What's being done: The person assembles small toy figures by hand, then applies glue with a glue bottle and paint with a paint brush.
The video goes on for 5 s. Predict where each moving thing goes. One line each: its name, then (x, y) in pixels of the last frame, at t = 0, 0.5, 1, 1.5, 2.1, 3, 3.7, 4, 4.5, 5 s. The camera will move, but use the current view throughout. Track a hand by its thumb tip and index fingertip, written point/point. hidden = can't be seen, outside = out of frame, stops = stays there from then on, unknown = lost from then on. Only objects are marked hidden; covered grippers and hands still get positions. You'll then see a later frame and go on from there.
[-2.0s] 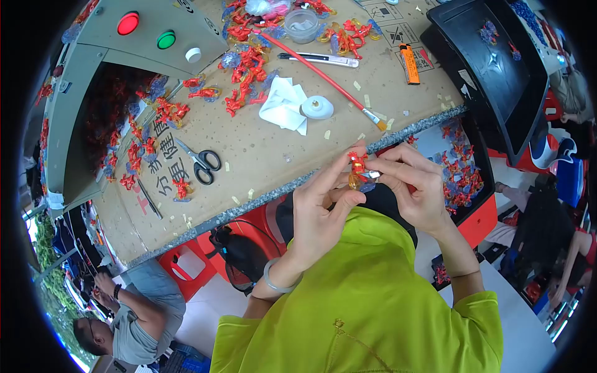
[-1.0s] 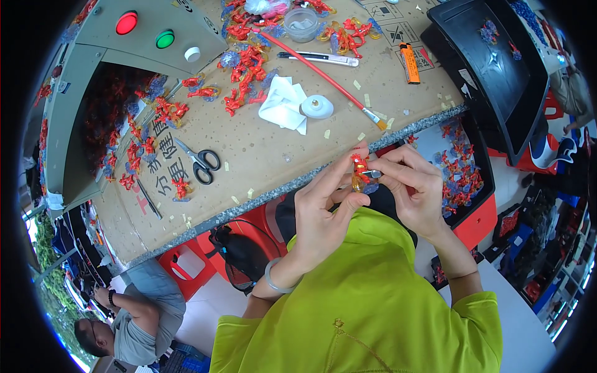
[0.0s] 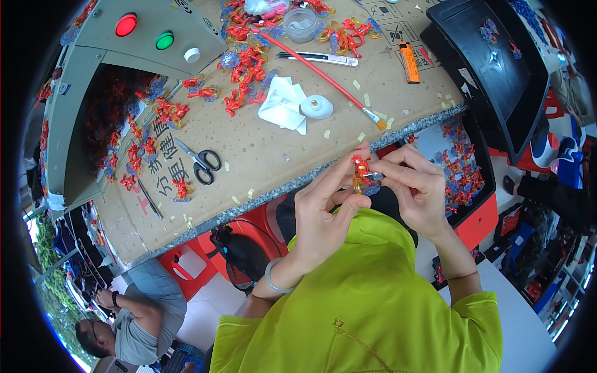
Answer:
red toy horse figure with amber and blue base: (361, 173) (361, 173) (362, 179) (370, 186) (373, 185) (371, 184) (371, 186) (372, 188) (380, 195) (377, 183)
slim dark metal blade tool: (376, 176) (376, 177) (376, 181) (381, 188) (385, 189) hidden hidden hidden hidden (391, 181)
left hand: (373, 200)/(355, 147) (373, 200)/(356, 148) (379, 203)/(358, 153) (380, 207)/(367, 161) (379, 205)/(371, 165) (373, 204)/(364, 159) (370, 202)/(365, 160) (371, 203)/(367, 165) (373, 202)/(378, 175) (379, 200)/(373, 161)
right hand: (393, 177)/(374, 163) (386, 181)/(375, 164) (387, 180)/(369, 168) (379, 194)/(375, 174) (391, 190)/(385, 173) (387, 187)/(388, 177) (387, 188)/(389, 178) (386, 190)/(387, 178) (395, 196)/(393, 185) (395, 187)/(400, 179)

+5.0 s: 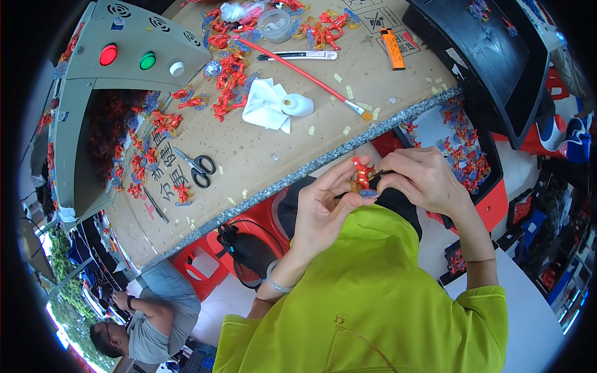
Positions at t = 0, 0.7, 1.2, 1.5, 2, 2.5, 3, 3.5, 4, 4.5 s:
red toy horse figure with amber and blue base: (362, 177) (364, 179) (363, 179) (365, 179) (366, 180) (367, 181) (370, 183) (372, 186) stops
left hand: (364, 194)/(358, 154) (362, 195)/(358, 155) (363, 195)/(360, 157) (366, 196)/(361, 156) (368, 198)/(364, 157) (368, 196)/(366, 158) (371, 199)/(368, 162) (373, 201)/(368, 162) (375, 204)/(370, 164) (375, 207)/(373, 164)
right hand: (383, 180)/(388, 172) (378, 183)/(383, 179) (378, 184)/(380, 182) (380, 183)/(382, 180) (381, 185)/(384, 182) (382, 185)/(384, 184) (384, 189)/(386, 189) (386, 191)/(386, 189) (389, 191)/(389, 191) (386, 193)/(394, 190)

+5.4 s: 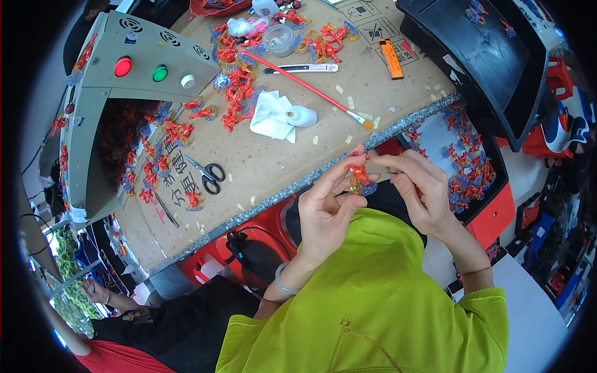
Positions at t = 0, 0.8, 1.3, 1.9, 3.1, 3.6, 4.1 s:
red toy horse figure with amber and blue base: (359, 177) (359, 178) (360, 180) (359, 178) (359, 179) (358, 178) (285, 167)
slim dark metal blade tool: (389, 172) (377, 180) (374, 181) (375, 182) (375, 182) (375, 181) (370, 88)
left hand: (370, 198)/(356, 156) (366, 195)/(353, 155) (368, 197)/(352, 157) (365, 196)/(347, 155) (366, 198)/(352, 157) (365, 197)/(348, 155) (300, 185)/(278, 149)
right hand: (394, 177)/(385, 165) (392, 187)/(378, 168) (387, 188)/(375, 170) (388, 186)/(375, 169) (390, 183)/(376, 168) (392, 182)/(375, 169) (383, 103)/(355, 74)

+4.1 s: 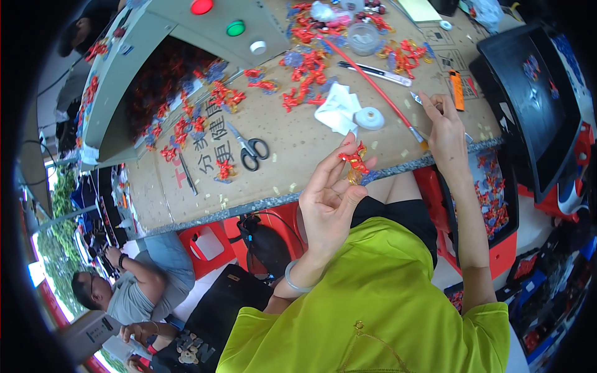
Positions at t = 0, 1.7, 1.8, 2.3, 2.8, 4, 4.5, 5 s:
red toy horse figure with amber and blue base: (355, 164) (335, 167) (329, 171) (346, 182) (374, 191) (382, 198) (381, 204) (383, 204)
small red piece of sandpaper: (471, 84) (472, 83) (467, 82) (501, 99) (400, 180) (389, 189) (392, 198) (392, 186)
left hand: (367, 186)/(350, 144) (325, 164)/(332, 152) (320, 169)/(328, 156) (340, 174)/(345, 162) (365, 180)/(374, 174) (378, 188)/(382, 179) (378, 189)/(387, 190) (381, 193)/(388, 185)
right hand: (440, 128)/(424, 94) (472, 86)/(476, 81) (466, 86)/(473, 82) (504, 106)/(505, 102) (403, 186)/(399, 176) (394, 192)/(396, 188) (400, 198)/(398, 192) (396, 198)/(399, 193)

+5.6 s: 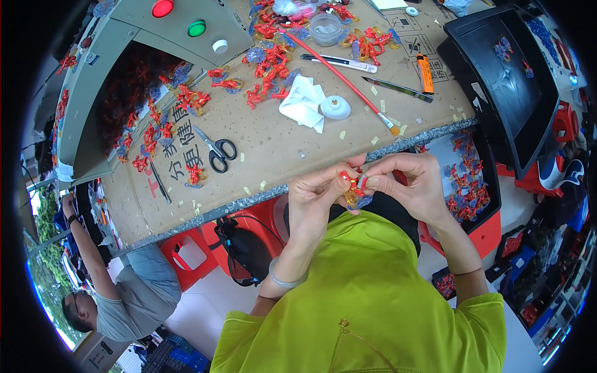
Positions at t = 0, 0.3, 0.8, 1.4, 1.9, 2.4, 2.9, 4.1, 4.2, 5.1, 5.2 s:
red toy horse figure with amber and blue base: (354, 188) (354, 190) (352, 189) (351, 190) (351, 189) (349, 189) (354, 192) (312, 169) (309, 164) (335, 169) (336, 173)
small red piece of sandpaper: (362, 181) (362, 178) (361, 180) (358, 182) (358, 182) (359, 181) hidden (392, 113) stops
red-handled paint brush: (344, 80) (344, 80) (344, 80) (344, 80) (344, 80) (344, 80) (344, 80) (344, 80) (344, 80) (458, 141) (455, 163)
left hand: (345, 176)/(357, 169) (349, 178)/(356, 170) (344, 176)/(359, 172) (344, 177)/(353, 170) (347, 178)/(354, 169) (343, 175)/(355, 176) (349, 179)/(358, 177) (298, 163)/(308, 158) (292, 158)/(301, 150) (320, 161)/(330, 154) (322, 162)/(332, 163)
right hand: (371, 179)/(366, 176) (367, 182)/(370, 176) (369, 182)/(365, 181) (367, 186)/(369, 182) (365, 185)/(365, 178) (366, 187)/(364, 184) (369, 189)/(370, 185) (401, 114)/(400, 109) (401, 109)/(399, 104) (393, 158)/(402, 140) (384, 169)/(391, 154)

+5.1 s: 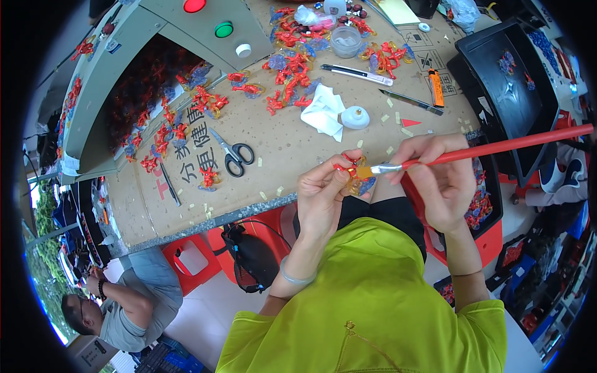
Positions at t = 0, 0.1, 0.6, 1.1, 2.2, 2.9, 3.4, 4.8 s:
red toy horse figure with amber and blue base: (356, 176) (358, 180) (359, 183) (360, 184) (352, 183) (345, 159) (325, 74) (330, 77)
red-handled paint brush: (476, 151) (473, 171) (485, 196) (492, 190) (403, 74) (378, 89) stops
left hand: (342, 168)/(352, 162) (345, 170)/(354, 170) (348, 173)/(359, 168) (350, 175)/(361, 170) (339, 172)/(353, 169) (332, 151)/(345, 145) (312, 64)/(322, 58) (318, 65)/(329, 61)
right hand: (416, 166)/(425, 150) (407, 177)/(415, 163) (420, 187)/(428, 183) (419, 173)/(423, 168) (429, 129)/(425, 109) (431, 68)/(426, 61) outside outside/(445, 5)

